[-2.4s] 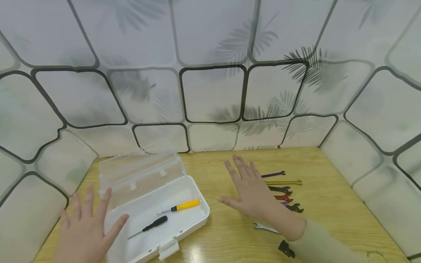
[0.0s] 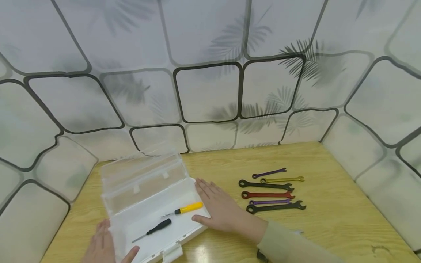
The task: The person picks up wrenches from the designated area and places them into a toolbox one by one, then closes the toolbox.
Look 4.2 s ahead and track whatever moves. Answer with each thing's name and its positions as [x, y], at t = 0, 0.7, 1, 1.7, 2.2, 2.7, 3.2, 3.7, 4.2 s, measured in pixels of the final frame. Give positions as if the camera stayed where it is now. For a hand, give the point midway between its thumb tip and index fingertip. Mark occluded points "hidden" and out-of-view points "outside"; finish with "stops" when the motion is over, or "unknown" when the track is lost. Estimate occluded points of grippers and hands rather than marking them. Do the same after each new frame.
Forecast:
white toolbox with clear lid: [155, 207] [169, 206] [176, 202] [189, 198] [197, 194] [197, 194] [195, 193] stops
left hand: [125, 234] [138, 227] [145, 220] [157, 207] [165, 200] [165, 202] [163, 205] stops
right hand: [194, 199] [207, 204] [213, 205] [223, 204] [231, 202] stops

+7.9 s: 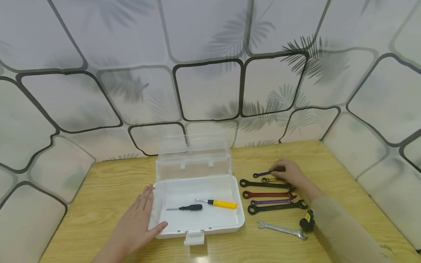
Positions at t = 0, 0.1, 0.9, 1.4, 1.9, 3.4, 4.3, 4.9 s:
small purple wrench: [269, 172] [269, 172] [268, 172] [265, 169] [260, 163] [221, 164] [198, 182] [198, 185]
right hand: [269, 172] [269, 172] [270, 172] [267, 169] [262, 164] [224, 165] [202, 182] [200, 185]

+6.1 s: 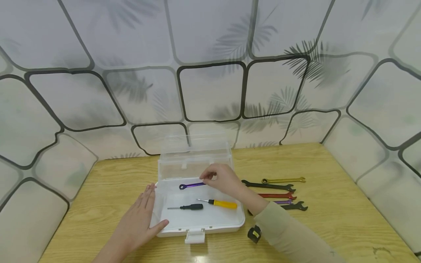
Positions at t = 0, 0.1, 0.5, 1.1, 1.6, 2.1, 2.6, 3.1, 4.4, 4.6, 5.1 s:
gold wrench: [284, 180] [284, 180] [284, 180] [284, 180] [284, 180] [284, 180] [284, 180] [279, 181] [281, 179] [282, 178] [281, 172]
right hand: [202, 180] [203, 179] [213, 172] [231, 167] [249, 166] [267, 172] [277, 176] [277, 177] [277, 181] [277, 181] [277, 174]

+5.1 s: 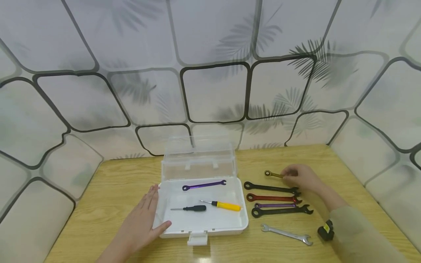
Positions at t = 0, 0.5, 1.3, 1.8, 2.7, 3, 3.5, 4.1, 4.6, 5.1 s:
gold wrench: [284, 177] [278, 170] [251, 170] [234, 170] [211, 176] [206, 181] [204, 182] [204, 182] [208, 182] [208, 182]
right hand: [281, 176] [275, 170] [250, 170] [234, 171] [210, 177] [205, 181] [202, 183] [201, 180] [205, 177] [214, 174]

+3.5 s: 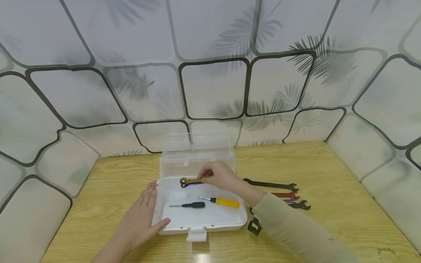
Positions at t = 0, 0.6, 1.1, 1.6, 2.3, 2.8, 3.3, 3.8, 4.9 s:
right hand: [200, 180] [200, 178] [204, 174] [213, 172] [232, 168] [244, 167] [249, 173] [256, 177] [260, 184]

